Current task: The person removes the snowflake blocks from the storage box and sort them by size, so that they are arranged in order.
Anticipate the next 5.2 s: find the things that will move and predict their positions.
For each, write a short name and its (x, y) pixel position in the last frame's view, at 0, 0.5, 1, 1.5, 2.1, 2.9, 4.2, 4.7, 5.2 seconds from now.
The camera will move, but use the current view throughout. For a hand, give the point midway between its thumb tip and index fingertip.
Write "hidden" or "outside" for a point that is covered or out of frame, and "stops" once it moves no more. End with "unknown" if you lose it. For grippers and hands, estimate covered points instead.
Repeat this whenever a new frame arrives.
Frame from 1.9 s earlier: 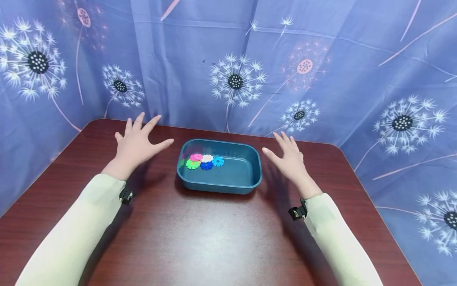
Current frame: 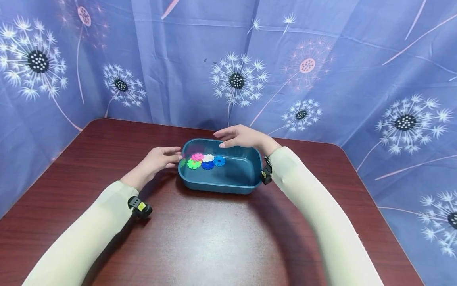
light pink snowflake block: (198, 156) (198, 156) (198, 156) (198, 156) (194, 160) (192, 165) (204, 148) (207, 158) (195, 184)
right hand: (220, 141) (212, 145) (207, 152) (204, 155) (198, 157) (194, 162) (207, 146) (211, 156) (200, 182)

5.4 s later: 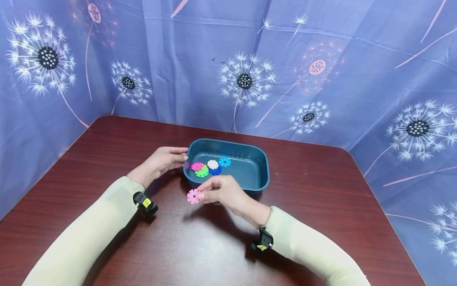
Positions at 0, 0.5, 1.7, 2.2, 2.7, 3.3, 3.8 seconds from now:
light pink snowflake block: (193, 196) (183, 209) (177, 207) stops
right hand: (199, 195) (187, 207) (184, 208) (185, 203) (205, 156) (213, 149) (213, 157)

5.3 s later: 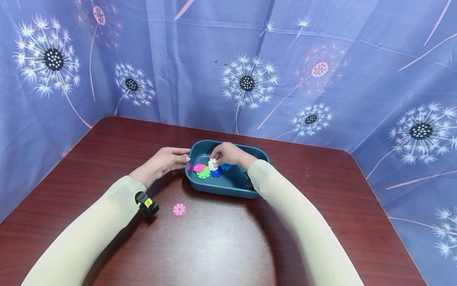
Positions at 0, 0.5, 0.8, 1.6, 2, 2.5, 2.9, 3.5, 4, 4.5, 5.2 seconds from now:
white snowflake block: (213, 164) (214, 155) (221, 147) (219, 181) (205, 207) (200, 212) (198, 210) stops
right hand: (214, 163) (217, 153) (224, 146) (223, 180) (211, 205) (206, 212) (203, 211) (202, 212) (203, 212) (212, 177) (218, 136)

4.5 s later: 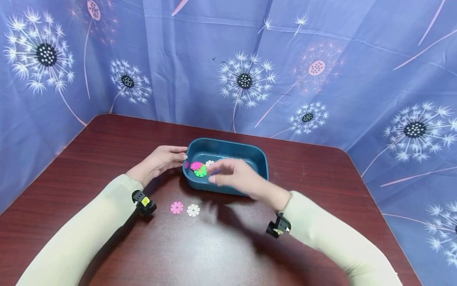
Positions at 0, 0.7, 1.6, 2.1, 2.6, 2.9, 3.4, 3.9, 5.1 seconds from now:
white snowflake block: (209, 164) (209, 164) (209, 164) (209, 164) (209, 164) (210, 164) (210, 164) (213, 159) (231, 172)
right hand: (210, 175) (215, 134) (213, 150) (212, 157) (212, 161) (211, 162) (211, 164) (216, 158) (236, 171)

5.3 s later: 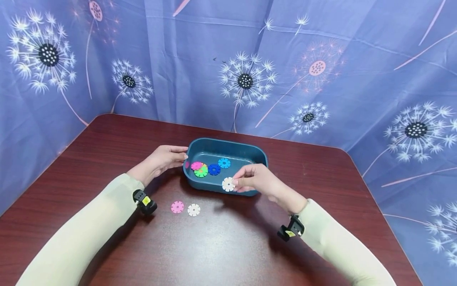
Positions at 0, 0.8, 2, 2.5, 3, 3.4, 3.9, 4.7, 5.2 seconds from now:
white snowflake block: (228, 184) (216, 210) (212, 212) stops
right hand: (235, 183) (222, 210) (218, 213) (219, 212) (219, 186) (212, 156) (206, 150) (198, 163) (197, 164)

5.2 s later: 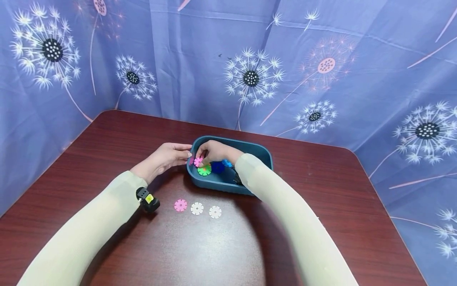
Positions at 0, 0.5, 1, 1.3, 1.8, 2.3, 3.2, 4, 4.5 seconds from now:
bright pink snowflake block: (199, 162) (202, 160) (219, 146) (230, 149) (237, 174) (237, 198) (236, 216) stops
right hand: (201, 162) (204, 155) (222, 143) (234, 146) (242, 172) (242, 197) (241, 215) stops

